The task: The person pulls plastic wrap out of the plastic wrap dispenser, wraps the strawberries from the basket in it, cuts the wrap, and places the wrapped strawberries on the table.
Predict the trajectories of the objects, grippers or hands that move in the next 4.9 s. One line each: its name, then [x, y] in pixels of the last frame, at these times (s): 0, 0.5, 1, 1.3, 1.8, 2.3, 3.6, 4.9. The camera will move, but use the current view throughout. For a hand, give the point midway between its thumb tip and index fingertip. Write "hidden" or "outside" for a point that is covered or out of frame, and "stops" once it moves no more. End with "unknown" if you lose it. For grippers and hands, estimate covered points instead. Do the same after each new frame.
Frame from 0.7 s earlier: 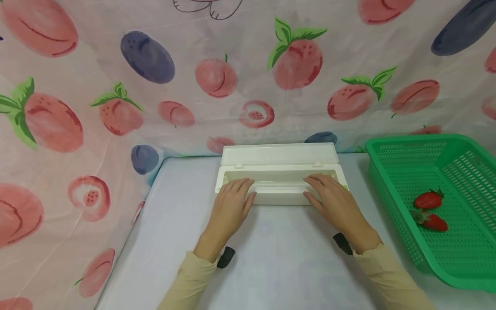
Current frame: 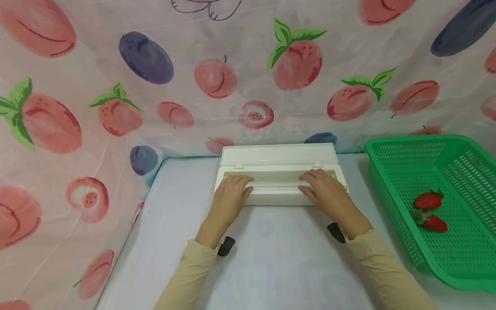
clear plastic wrap: hidden hidden [275, 184] [275, 183] [277, 183] [278, 184] [279, 180] [280, 172]
left hand: [254, 184] [253, 186] [250, 186] [248, 185] [242, 186] [243, 188] [235, 176] [233, 164]
right hand: [300, 184] [302, 187] [303, 184] [305, 183] [315, 183] [318, 184] [324, 175] [328, 164]

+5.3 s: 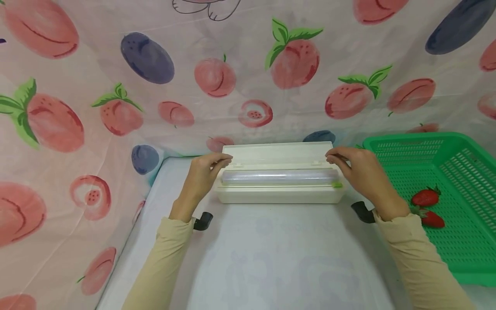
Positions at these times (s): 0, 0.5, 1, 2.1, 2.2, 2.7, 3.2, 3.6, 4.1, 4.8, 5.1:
clear plastic wrap: [279, 168] [279, 166] [279, 165] [279, 160] [278, 160] [278, 159] [279, 158] [280, 156] [280, 155] [280, 167] [280, 179]
left hand: [232, 161] [230, 158] [227, 157] [223, 148] [223, 148] [221, 145] [220, 142] [218, 141] [213, 138] [213, 154] [212, 170]
right hand: [328, 159] [330, 156] [330, 153] [335, 143] [336, 142] [339, 137] [342, 134] [345, 130] [349, 125] [350, 149] [348, 168]

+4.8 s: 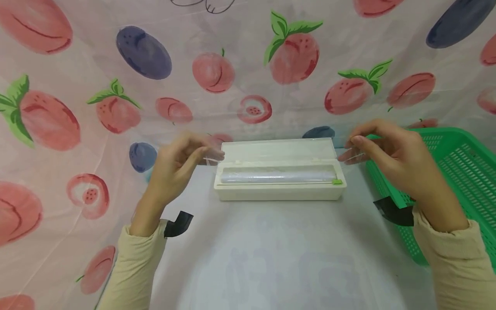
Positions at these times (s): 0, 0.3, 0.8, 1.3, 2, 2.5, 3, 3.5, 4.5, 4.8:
clear plastic wrap: [281, 163] [281, 175] [282, 202] [282, 220] [282, 226] [281, 228] stops
left hand: [212, 151] [212, 167] [225, 202] [233, 224] [239, 242] [235, 251] [234, 255] [236, 265] [241, 244] [240, 248]
right hand: [351, 144] [349, 163] [342, 204] [337, 227] [329, 254] [329, 260] [325, 255] [320, 247] [322, 254] [321, 254]

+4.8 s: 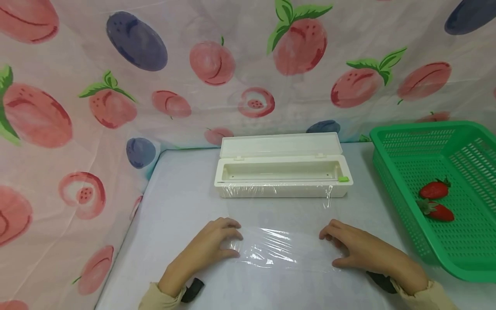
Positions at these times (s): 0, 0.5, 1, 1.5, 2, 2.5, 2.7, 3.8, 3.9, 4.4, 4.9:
right hand: [326, 253] [328, 254] [338, 238] [363, 217] [392, 196] [408, 184] [415, 183] [434, 193] [433, 193] [431, 195] [433, 190]

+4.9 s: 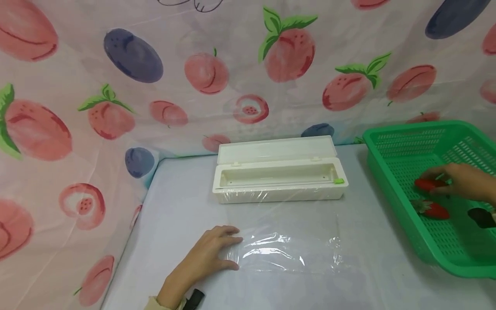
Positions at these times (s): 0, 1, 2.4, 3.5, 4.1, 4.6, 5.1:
red strawberry: [429, 184] [415, 169] [340, 191] [292, 226] [282, 247] [280, 252] [278, 256]
right hand: [428, 188] [411, 172] [338, 197] [289, 231] [279, 250] unknown

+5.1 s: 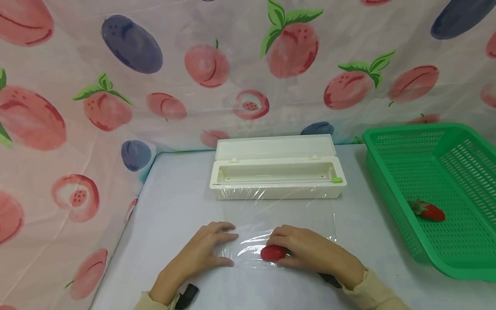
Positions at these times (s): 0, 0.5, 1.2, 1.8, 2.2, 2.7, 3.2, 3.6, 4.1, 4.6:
red strawberry: [274, 253] [275, 252] [275, 252] [275, 252] [275, 252] [275, 252] [275, 252] [275, 252] [274, 247] [274, 243]
left hand: [238, 249] [238, 249] [235, 260] [230, 265] [229, 264] [228, 262] [228, 261] [231, 255] [229, 251] [227, 244]
right hand: [273, 255] [288, 250] [317, 261] [327, 268] [332, 268] [333, 270] [332, 268] [328, 263] [328, 253] [327, 245]

